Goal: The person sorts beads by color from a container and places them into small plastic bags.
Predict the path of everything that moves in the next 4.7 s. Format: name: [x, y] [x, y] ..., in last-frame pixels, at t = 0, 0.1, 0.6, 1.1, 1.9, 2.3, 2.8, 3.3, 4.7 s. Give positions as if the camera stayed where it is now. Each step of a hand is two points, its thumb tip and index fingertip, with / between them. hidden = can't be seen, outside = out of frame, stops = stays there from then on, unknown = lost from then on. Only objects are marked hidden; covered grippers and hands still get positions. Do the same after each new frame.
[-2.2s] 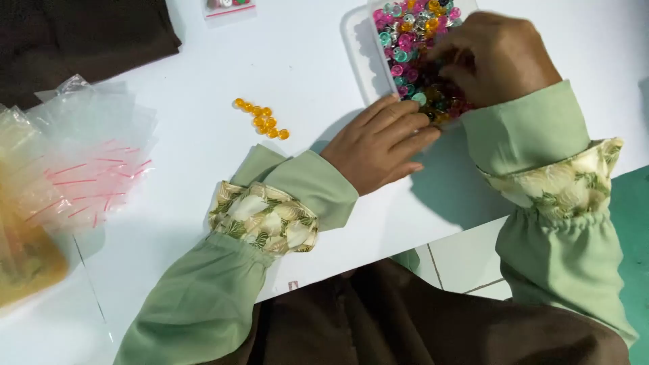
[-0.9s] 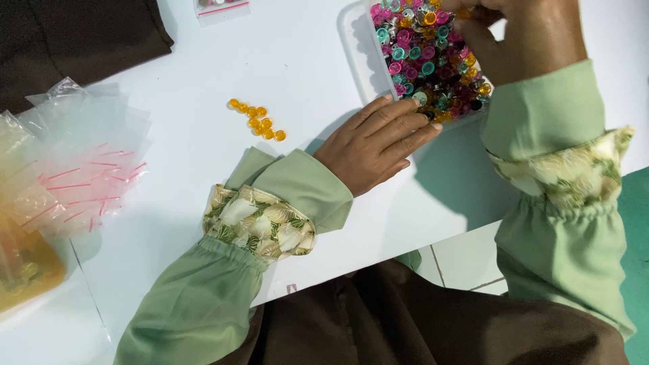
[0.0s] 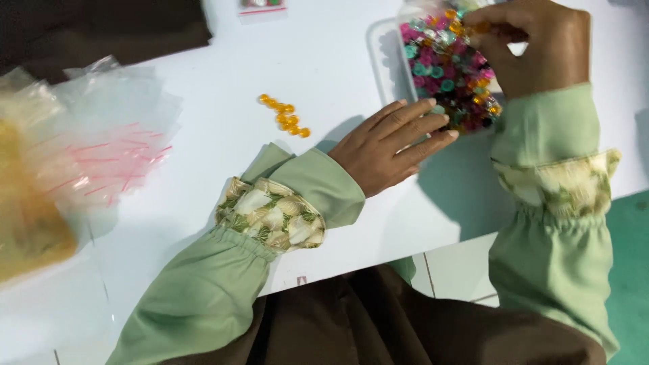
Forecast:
orange bead: [481, 27] [466, 28] [294, 96] hidden hidden hidden hidden hidden hidden
left hand: [424, 151]/[452, 134] [401, 154]/[418, 117] [286, 153]/[256, 76] [288, 144]/[281, 96] [280, 138]/[276, 122] [269, 127]/[267, 115] [283, 147]/[271, 95] stops
right hand: [472, 26]/[470, 18] [456, 30]/[456, 15] [292, 95]/[279, 89] [307, 116]/[297, 100] [304, 108]/[305, 102] [297, 111]/[298, 95] [278, 141]/[277, 106] [298, 124]/[294, 107] [297, 118]/[294, 111]

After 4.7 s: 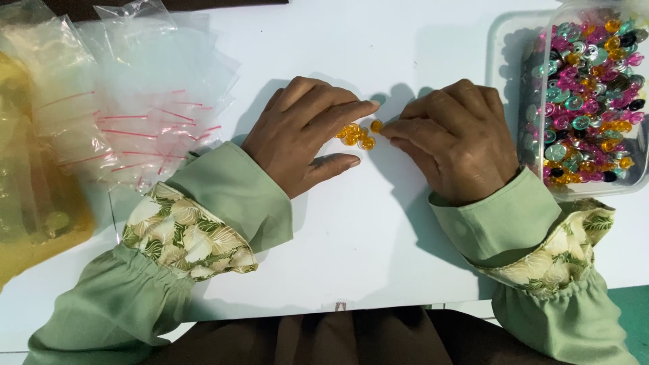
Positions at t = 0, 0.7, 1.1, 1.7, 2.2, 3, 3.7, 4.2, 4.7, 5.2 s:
right hand: [385, 132]/[387, 124] [415, 125]/[415, 110] [416, 117]/[421, 98] [398, 139]/[394, 129] [432, 111]/[431, 100] [399, 138]/[394, 128] [408, 134]/[413, 105] [420, 136]/[413, 107] [414, 127]/[413, 103] [440, 115]/[431, 97]

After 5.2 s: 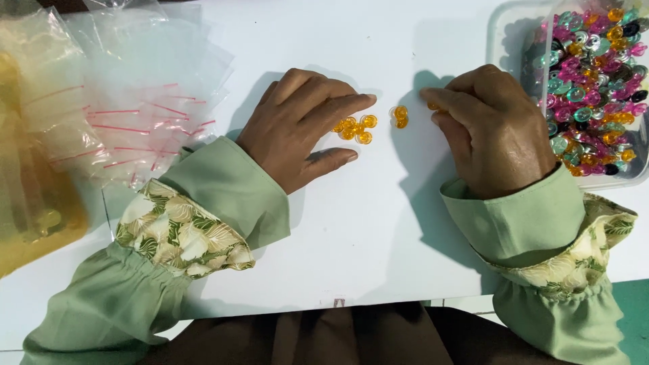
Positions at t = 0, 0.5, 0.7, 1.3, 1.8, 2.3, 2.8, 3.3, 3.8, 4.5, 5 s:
bunch of orange beads: [357, 128] [357, 128] [357, 128] [357, 128] [357, 128] [355, 129] [349, 127] [353, 128] [346, 126] [369, 124] [370, 124]
left hand: [352, 152]/[369, 101] [353, 152]/[370, 101] [352, 152]/[369, 102] [353, 152]/[369, 100] [352, 155]/[368, 101] [353, 158]/[370, 97] [352, 155]/[366, 99] [353, 154]/[367, 97] [351, 152]/[366, 98] [344, 141]/[370, 102] [355, 139]/[373, 98]
right hand: [439, 108]/[429, 89] [431, 120]/[427, 94] [421, 125]/[419, 97] [416, 130]/[426, 92] [403, 126]/[415, 92] [358, 147]/[368, 134] [362, 134]/[369, 129] [365, 136]/[376, 116] [372, 125]/[376, 123] [381, 135]/[392, 99] [382, 137]/[388, 100]

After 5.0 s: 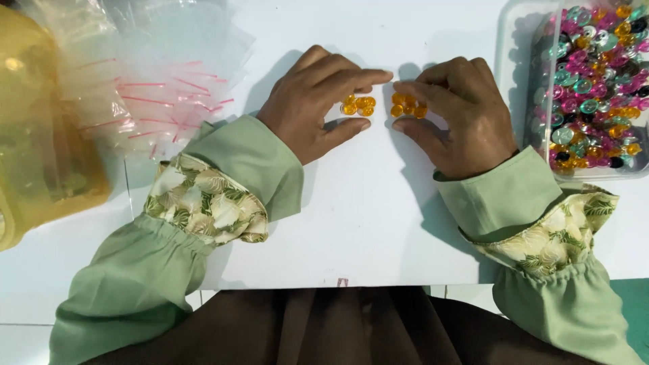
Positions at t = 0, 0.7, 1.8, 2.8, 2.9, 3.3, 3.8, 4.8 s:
bunch of orange beads: [382, 105] [382, 112] [378, 110] [376, 113] [377, 113] [373, 111] [370, 112] [359, 113]
left hand: [368, 119]/[388, 77] [373, 117]/[393, 84] [360, 125]/[367, 80] [359, 130]/[364, 90] [359, 129]/[364, 89] [359, 130]/[365, 87] stops
right hand: [394, 119]/[402, 82] [392, 121]/[394, 90] [400, 129]/[408, 86] [401, 121]/[407, 93] [405, 117]/[413, 89] [400, 115]/[415, 80] [385, 115]/[391, 95] [375, 122]/[382, 105]

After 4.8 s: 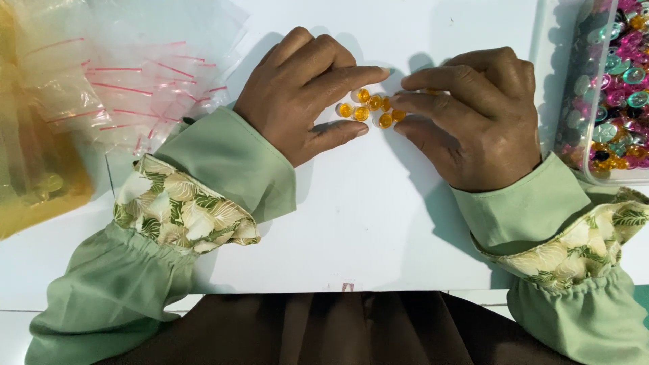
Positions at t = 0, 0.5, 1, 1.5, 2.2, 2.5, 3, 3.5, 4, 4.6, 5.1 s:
bunch of orange beads: [372, 107] [369, 107] [368, 107] [365, 107] [356, 108] [369, 107] [405, 101] [406, 100] [403, 102] [409, 104] [420, 101]
left hand: [371, 128]/[382, 72] [369, 128]/[380, 72] [371, 128]/[381, 73] [369, 129]/[381, 71] [367, 133]/[378, 73] [369, 129]/[377, 75] [369, 126]/[378, 82] [361, 112]/[374, 82] [366, 120]/[368, 90] [379, 137]/[390, 110] [403, 144]/[425, 145]
right hand: [391, 118]/[400, 98] [388, 110]/[395, 101] [384, 113]/[395, 104] [389, 114]/[401, 93] [374, 111]/[377, 102] [390, 116]/[401, 91] [432, 133]/[457, 55] [445, 104]/[443, 69] [437, 116]/[442, 72] [412, 141]/[433, 84] [404, 172]/[389, 145]

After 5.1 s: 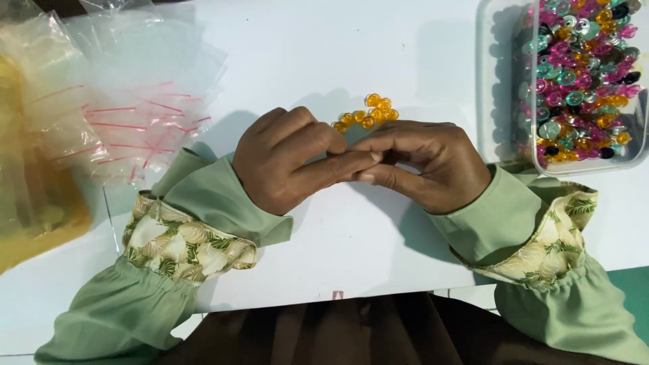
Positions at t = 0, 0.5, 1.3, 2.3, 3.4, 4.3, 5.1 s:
bunch of orange beads: [369, 114] [369, 114] [362, 124] [353, 111] stops
small clear zip bag: hidden hidden hidden hidden [211, 173] [288, 169] [278, 173]
left hand: [359, 153]/[375, 152] [352, 141]/[356, 97] [347, 137]/[347, 105] [148, 139]/[58, 78] [197, 186]/[204, 172] [285, 159]/[259, 174] [312, 174]/[275, 153]
right hand: [364, 177]/[348, 155] [555, 50]/[558, 29] [372, 134]/[366, 95] [271, 170]/[249, 141] [221, 166]/[230, 158] [306, 173]/[304, 169] [296, 197]/[299, 181]

